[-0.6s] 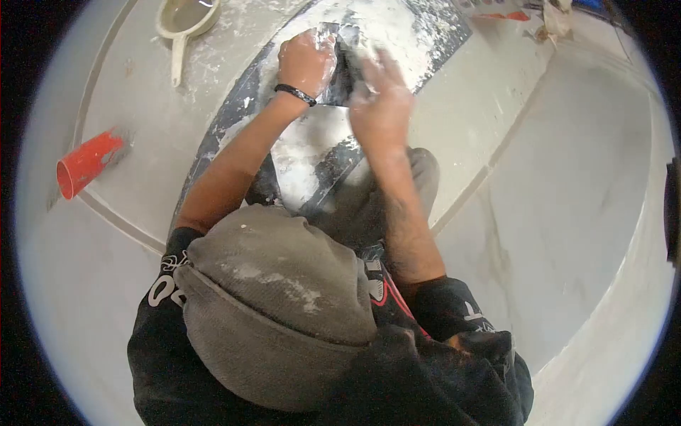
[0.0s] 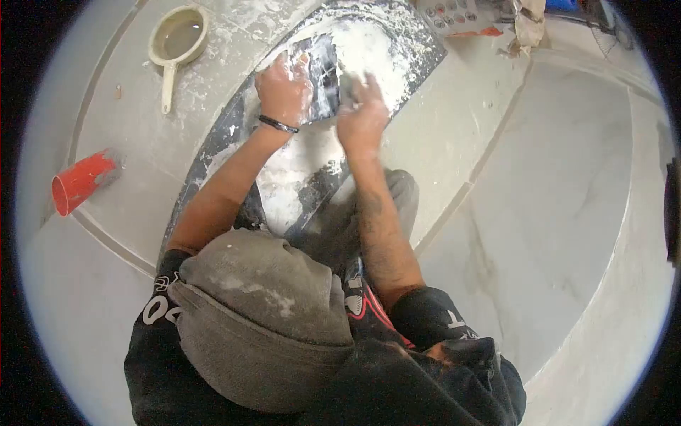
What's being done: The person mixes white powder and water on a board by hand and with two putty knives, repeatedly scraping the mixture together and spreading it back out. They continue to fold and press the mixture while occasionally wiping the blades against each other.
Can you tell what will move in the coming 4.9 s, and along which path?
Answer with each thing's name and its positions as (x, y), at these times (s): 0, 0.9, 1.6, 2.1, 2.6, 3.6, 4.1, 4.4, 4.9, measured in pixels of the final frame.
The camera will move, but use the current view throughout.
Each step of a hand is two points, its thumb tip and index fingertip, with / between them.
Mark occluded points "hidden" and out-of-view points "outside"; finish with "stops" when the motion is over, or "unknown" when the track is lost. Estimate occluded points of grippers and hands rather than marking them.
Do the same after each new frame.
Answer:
wide metal putty blade: (317, 77) (315, 92) (341, 104) (323, 71) (332, 70) (334, 94) (341, 108) (302, 113) (258, 121)
smaller metal putty blade: (347, 92) (357, 74) (376, 105) (357, 97) (348, 96) (414, 114) (365, 83) (368, 84) (344, 121)
left hand: (308, 64)/(301, 63) (307, 76)/(294, 72) (330, 108)/(333, 94) (336, 64)/(325, 50) (344, 54)/(333, 41) (306, 93)/(325, 66) (306, 120)/(328, 107) (277, 112)/(284, 100) (232, 119)/(242, 110)
right hand: (351, 106)/(354, 81) (363, 89)/(368, 62) (377, 130)/(373, 119) (367, 127)/(364, 118) (366, 115)/(359, 109) (436, 130)/(435, 110) (381, 93)/(372, 81) (386, 99)/(378, 86) (364, 132)/(359, 121)

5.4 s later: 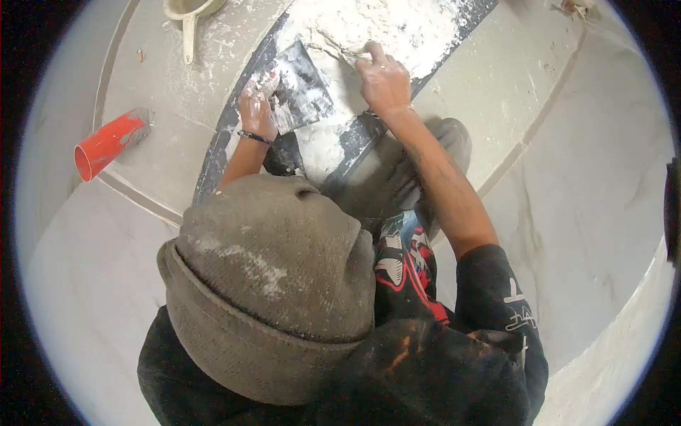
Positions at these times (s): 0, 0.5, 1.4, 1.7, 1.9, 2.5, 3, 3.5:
wide metal putty blade: (297, 88) (279, 80) (348, 71) (347, 64) (326, 44) (292, 70) (290, 69) (310, 62)
smaller metal putty blade: (353, 60) (361, 95) (394, 91) (405, 71) (437, 71) (366, 65) (398, 73) (359, 92)
left hand: (268, 95)/(275, 76) (253, 80)/(271, 74) (324, 67)/(345, 45) (311, 63)/(325, 36) (282, 40)/(305, 28) (263, 52)/(283, 47) (256, 63)/(272, 52) (287, 48)/(300, 36)
right hand: (371, 73)/(364, 71) (375, 99)/(372, 93) (409, 108)/(395, 85) (419, 93)/(408, 65) (443, 90)/(448, 67) (384, 82)/(371, 70) (406, 84)/(392, 63) (384, 111)/(361, 81)

